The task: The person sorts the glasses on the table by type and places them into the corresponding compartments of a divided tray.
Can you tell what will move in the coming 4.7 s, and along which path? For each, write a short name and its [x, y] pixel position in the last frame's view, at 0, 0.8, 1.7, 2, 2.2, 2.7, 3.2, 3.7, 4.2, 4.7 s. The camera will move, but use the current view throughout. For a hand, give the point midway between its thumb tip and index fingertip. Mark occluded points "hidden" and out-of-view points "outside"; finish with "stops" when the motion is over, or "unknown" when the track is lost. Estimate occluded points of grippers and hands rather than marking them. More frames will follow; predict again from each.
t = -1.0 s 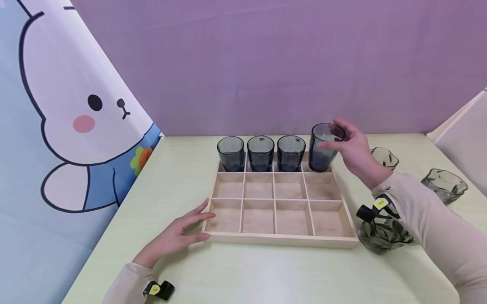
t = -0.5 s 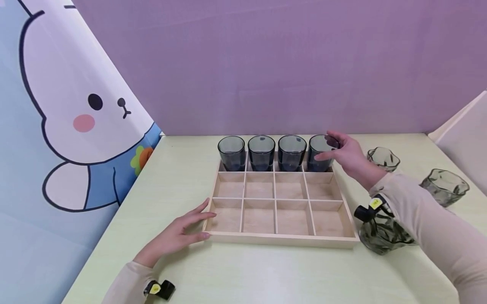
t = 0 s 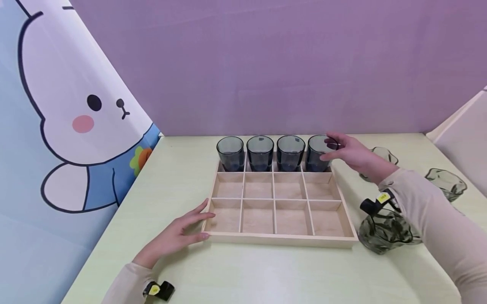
short textured gray-green glass: [380, 232] [380, 232] [380, 232] [380, 232] [381, 230] [374, 217] [373, 214] [372, 198] [336, 185] [303, 183]
right hand: [324, 144] [349, 151] [373, 198] [380, 215] [379, 221] [365, 208] [367, 211] [371, 189] [339, 177] [300, 175]

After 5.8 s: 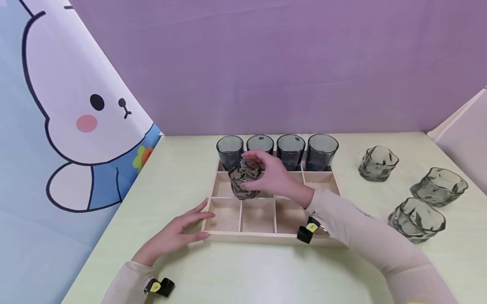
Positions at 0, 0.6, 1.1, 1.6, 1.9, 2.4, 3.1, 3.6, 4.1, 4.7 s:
short textured gray-green glass: [247, 179] [230, 176] [227, 179] stops
right hand: [241, 171] [224, 171] [221, 177] [226, 179] [229, 178] [252, 169] [287, 170] [317, 173] [352, 174] [384, 179]

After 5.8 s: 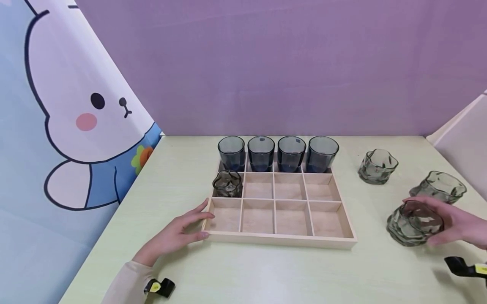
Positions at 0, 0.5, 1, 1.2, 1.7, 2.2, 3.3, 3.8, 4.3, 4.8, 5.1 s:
short textured gray-green glass: [415, 223] [405, 221] [380, 205] [376, 199] [364, 191] [348, 186] [301, 186] [281, 183] [265, 178] [261, 178] [259, 182]
right hand: [416, 218] [406, 216] [382, 199] [376, 193] [364, 184] [348, 178] [299, 179] [279, 179] [263, 174] [258, 176] [257, 182]

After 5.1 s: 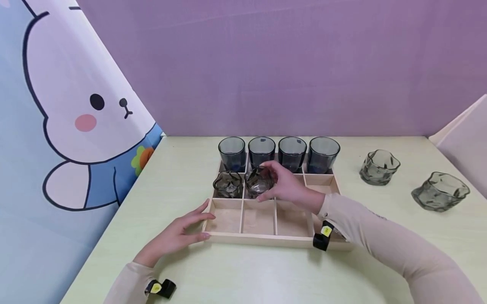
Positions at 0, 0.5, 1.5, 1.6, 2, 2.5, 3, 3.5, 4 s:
right hand: [257, 183] [261, 182] [294, 180] [298, 180] [321, 179] [350, 176] [379, 177] [410, 176] [447, 167]

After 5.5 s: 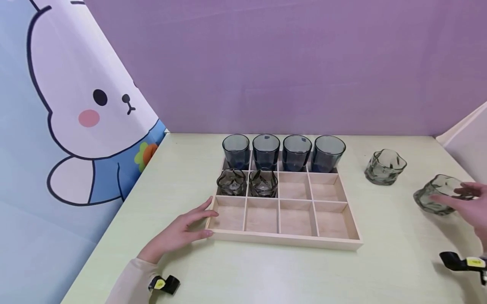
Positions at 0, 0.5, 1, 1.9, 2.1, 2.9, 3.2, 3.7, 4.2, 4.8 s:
short textured gray-green glass: [443, 194] [420, 190] [398, 187] [368, 185] [361, 184] [332, 183] [318, 182] [302, 178] [296, 181] [295, 184]
right hand: [446, 191] [421, 186] [398, 182] [368, 182] [361, 181] [329, 181] [316, 180] [302, 178] [296, 181] [293, 183]

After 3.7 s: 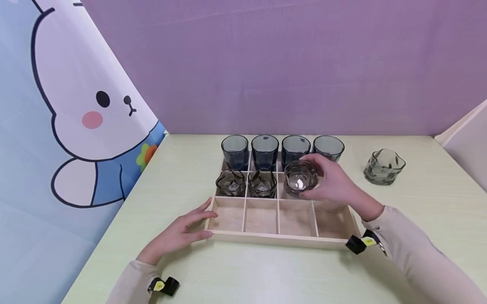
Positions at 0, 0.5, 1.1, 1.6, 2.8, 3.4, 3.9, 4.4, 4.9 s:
right hand: [301, 178] [295, 181] [292, 183] [297, 180] [348, 178] [374, 176] [391, 167] [400, 159] [389, 162]

